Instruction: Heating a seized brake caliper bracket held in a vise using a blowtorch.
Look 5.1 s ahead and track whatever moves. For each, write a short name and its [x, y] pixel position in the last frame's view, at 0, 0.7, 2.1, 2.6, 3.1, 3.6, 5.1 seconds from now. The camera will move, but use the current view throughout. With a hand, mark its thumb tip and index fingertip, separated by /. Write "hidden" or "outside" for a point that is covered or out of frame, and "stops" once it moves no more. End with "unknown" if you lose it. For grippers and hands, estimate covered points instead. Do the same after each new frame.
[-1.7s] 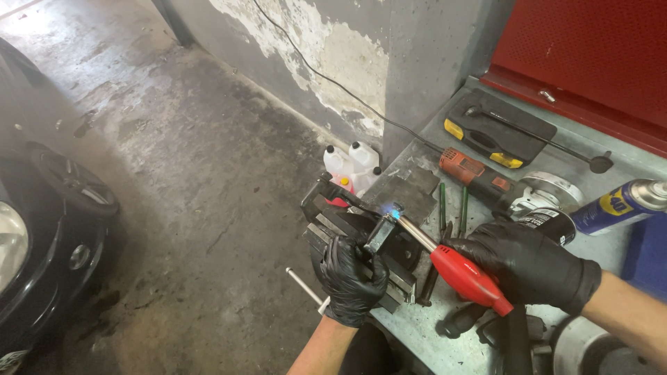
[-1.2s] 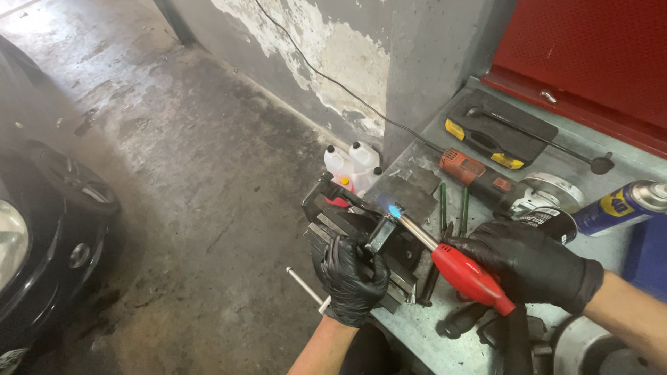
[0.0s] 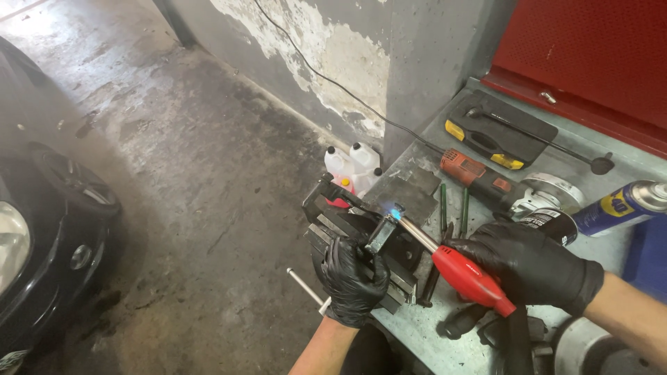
red blowtorch with orange gas canister: [473, 277] [479, 272] [513, 246] [510, 239] stops
right hand: [471, 291]/[444, 249] [471, 304]/[447, 248] [494, 267]/[466, 220] [495, 256]/[465, 214] [498, 259]/[472, 220] [503, 257]/[474, 215] [503, 261]/[478, 219]

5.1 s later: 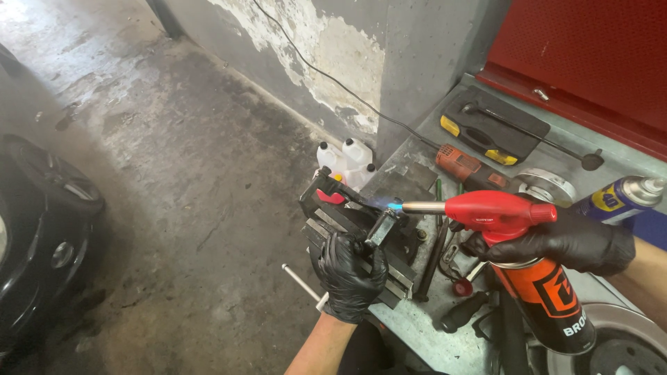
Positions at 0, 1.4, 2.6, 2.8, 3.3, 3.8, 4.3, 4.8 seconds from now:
red blowtorch with orange gas canister: [505, 235] [507, 235] [506, 236] [506, 236] [505, 237] [507, 237] [507, 240] [532, 225]
left hand: [375, 247]/[362, 247] [375, 247]/[361, 246] [375, 248]/[360, 249] [374, 248]/[361, 245] [375, 248]/[361, 246] [375, 247]/[362, 249] [371, 256]/[359, 255] [519, 343]/[519, 309]
right hand: [495, 256]/[470, 214] [495, 252]/[478, 223] [499, 253]/[477, 221] [499, 255]/[476, 220] [497, 257]/[477, 223] [496, 257]/[472, 216] [498, 256]/[475, 220] [573, 240]/[534, 205]

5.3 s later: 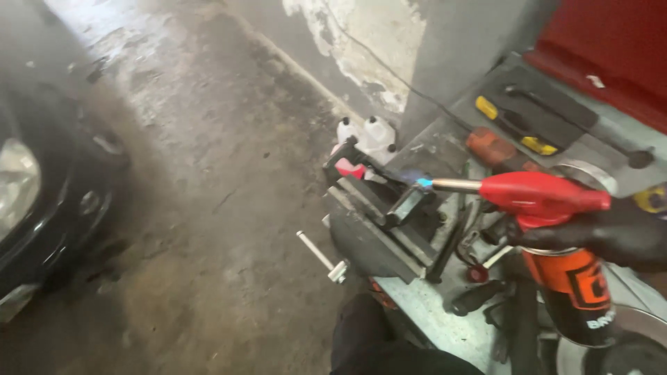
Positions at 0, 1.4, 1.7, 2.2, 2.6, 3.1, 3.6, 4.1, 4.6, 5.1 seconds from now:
left hand: outside [406, 218]/[383, 215] [405, 218]/[384, 217] [406, 220]/[382, 220] [411, 221]/[385, 207] [416, 222]/[385, 209] stops

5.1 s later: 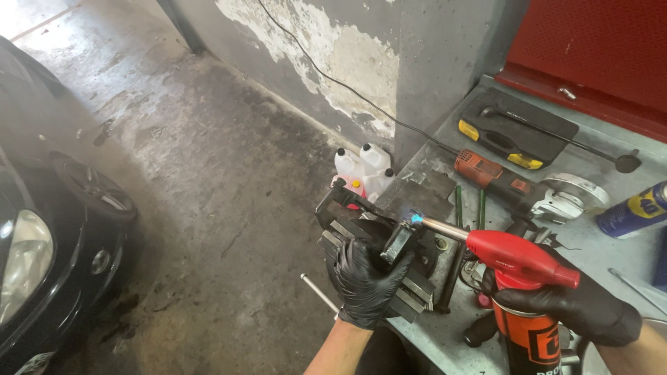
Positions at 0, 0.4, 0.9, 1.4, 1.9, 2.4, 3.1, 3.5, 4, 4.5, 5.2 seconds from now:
right hand: [501, 297]/[488, 262] [496, 295]/[484, 257] [499, 298]/[486, 252] [496, 296]/[486, 251] [498, 298]/[487, 252] [498, 299]/[487, 254] [499, 296]/[488, 253] [495, 293]/[486, 250] [494, 293]/[483, 247] [496, 295]/[484, 248] [492, 299]/[481, 260]

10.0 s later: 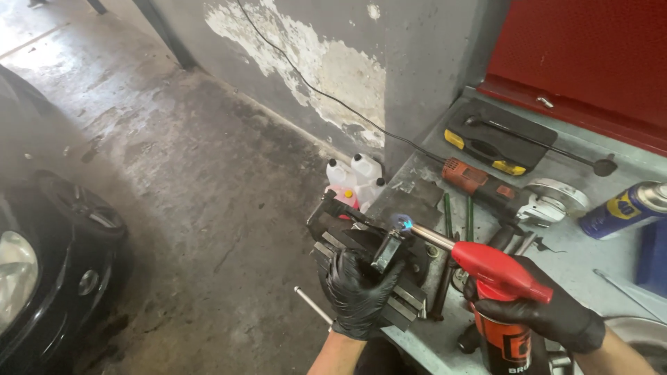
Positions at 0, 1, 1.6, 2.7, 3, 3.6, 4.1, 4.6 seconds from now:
left hand: [400, 262]/[371, 255] [387, 266]/[369, 256] [386, 262]/[368, 260] [384, 263]/[368, 257] [384, 264]/[367, 260] [390, 266]/[369, 253] [399, 266]/[368, 257] [399, 265]/[368, 248]

